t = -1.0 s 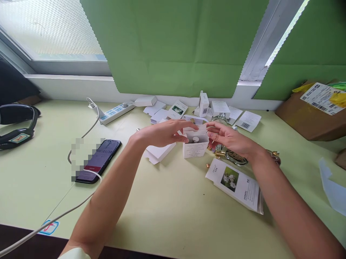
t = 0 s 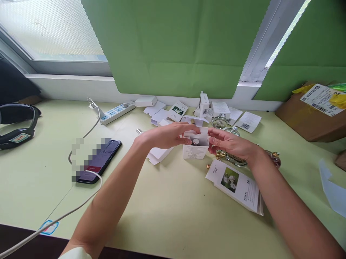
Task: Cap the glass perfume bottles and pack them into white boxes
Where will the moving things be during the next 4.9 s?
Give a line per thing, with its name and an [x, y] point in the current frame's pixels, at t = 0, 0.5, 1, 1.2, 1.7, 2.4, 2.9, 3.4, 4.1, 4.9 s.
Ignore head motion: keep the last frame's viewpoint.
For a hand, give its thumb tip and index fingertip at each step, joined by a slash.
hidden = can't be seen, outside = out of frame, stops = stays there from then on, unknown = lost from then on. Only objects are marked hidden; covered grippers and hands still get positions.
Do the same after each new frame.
left hand: [191, 141]/[200, 134] [190, 132]/[199, 134] [190, 132]/[198, 134] [193, 134]/[199, 135] [192, 141]/[198, 136] [199, 143]/[204, 136] [205, 187]/[242, 190] [201, 168]/[220, 162] [187, 136]/[196, 134] [189, 140]/[199, 136]
right hand: [209, 140]/[199, 136] [209, 139]/[199, 133] [206, 143]/[197, 134] [204, 143]/[197, 135] [198, 153]/[191, 154] [206, 215]/[198, 213] unknown

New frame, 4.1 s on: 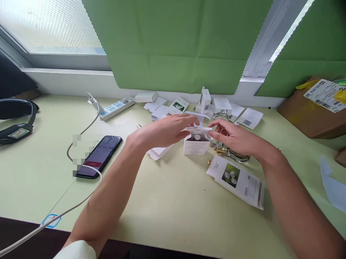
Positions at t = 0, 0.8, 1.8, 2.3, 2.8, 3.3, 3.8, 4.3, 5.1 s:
left hand: [189, 131]/[198, 129] [191, 135]/[201, 131] [194, 135]/[193, 133] [194, 139]/[194, 137] [194, 140]/[194, 134] [193, 139]/[193, 137] [193, 137]/[193, 138] [192, 138]/[190, 138] [191, 136]/[192, 134]
right hand: [210, 131]/[210, 130] [208, 130]/[211, 140] [204, 137]/[206, 137] [203, 135]/[202, 136] [206, 138]/[201, 134] [206, 137]/[199, 136] [205, 136]/[197, 134] [205, 137]/[198, 135] [204, 133]/[198, 134]

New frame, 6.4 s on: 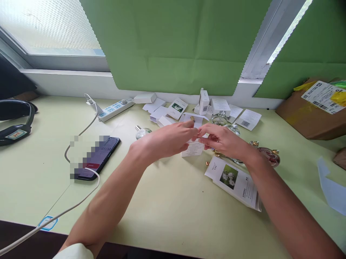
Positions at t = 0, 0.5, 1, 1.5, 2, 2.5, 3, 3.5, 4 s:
left hand: [187, 145]/[193, 143] [189, 140]/[191, 139] [188, 141]/[190, 139] [189, 142]/[190, 142] [190, 138]/[191, 141] [190, 139]/[191, 140] [189, 140]/[191, 138] [190, 139]/[196, 133] [194, 140]/[200, 133]
right hand: [201, 140]/[197, 141] [201, 139]/[196, 140] [203, 143]/[195, 142] [203, 142]/[195, 145] [197, 138]/[192, 135] [195, 136]/[190, 132] [194, 135]/[190, 132] [200, 135]/[193, 129] [199, 137]/[193, 131]

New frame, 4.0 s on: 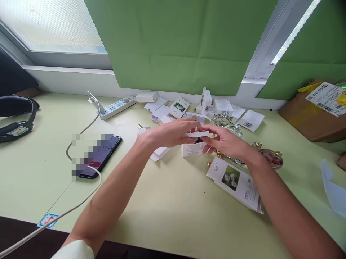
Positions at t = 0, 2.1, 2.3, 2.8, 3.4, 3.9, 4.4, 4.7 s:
left hand: [196, 140]/[202, 133] [184, 144]/[194, 143] [187, 146]/[195, 140] [185, 142]/[195, 136] [188, 140]/[193, 137] stops
right hand: [201, 137]/[195, 131] [197, 140]/[195, 134] [197, 139]/[193, 135] [196, 139]/[193, 133] [196, 137]/[193, 133] [195, 136]/[191, 134] stops

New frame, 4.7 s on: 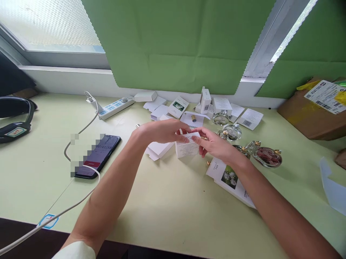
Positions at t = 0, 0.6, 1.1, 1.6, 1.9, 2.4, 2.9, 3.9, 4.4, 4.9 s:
white perfume box with printed text: [187, 145] [188, 145] [186, 146] hidden [295, 125] [287, 130] stops
round clear glass perfume bottle: [232, 132] [232, 132] [232, 132] [232, 132] [232, 132] [232, 132] [232, 132] [232, 132] [232, 132] [240, 127]
left hand: [189, 140]/[191, 138] [188, 146]/[185, 139] [186, 142]/[184, 137] [193, 126]/[193, 118] [210, 146]/[216, 133] [208, 150]/[216, 142] [206, 149]/[213, 144] [209, 150]/[217, 150] [211, 153]/[216, 150] [207, 151]/[209, 153]
right hand: [192, 136]/[189, 133] [193, 144]/[187, 134] [190, 145]/[186, 136] [287, 100]/[300, 89] [291, 121]/[315, 115] [283, 128]/[303, 123] unknown

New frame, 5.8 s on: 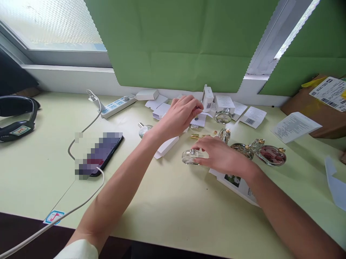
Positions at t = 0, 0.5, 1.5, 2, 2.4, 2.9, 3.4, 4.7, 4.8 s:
round clear glass perfume bottle: [192, 157] [195, 150] stops
small clear bottle cap: hidden [201, 124] [200, 138] stops
left hand: [199, 110]/[202, 113] [202, 122]/[208, 124] [203, 137]/[206, 142] [201, 140]/[206, 144] [200, 139]/[204, 143] [199, 139]/[204, 143] [198, 138]/[201, 142] stops
right hand: [194, 158]/[192, 154] [198, 152]/[196, 147] [200, 154]/[197, 146] [199, 153]/[196, 147] [199, 153]/[196, 145] [199, 153]/[197, 148] [199, 153]/[197, 146] [199, 153]/[199, 149] [199, 152]/[199, 149]

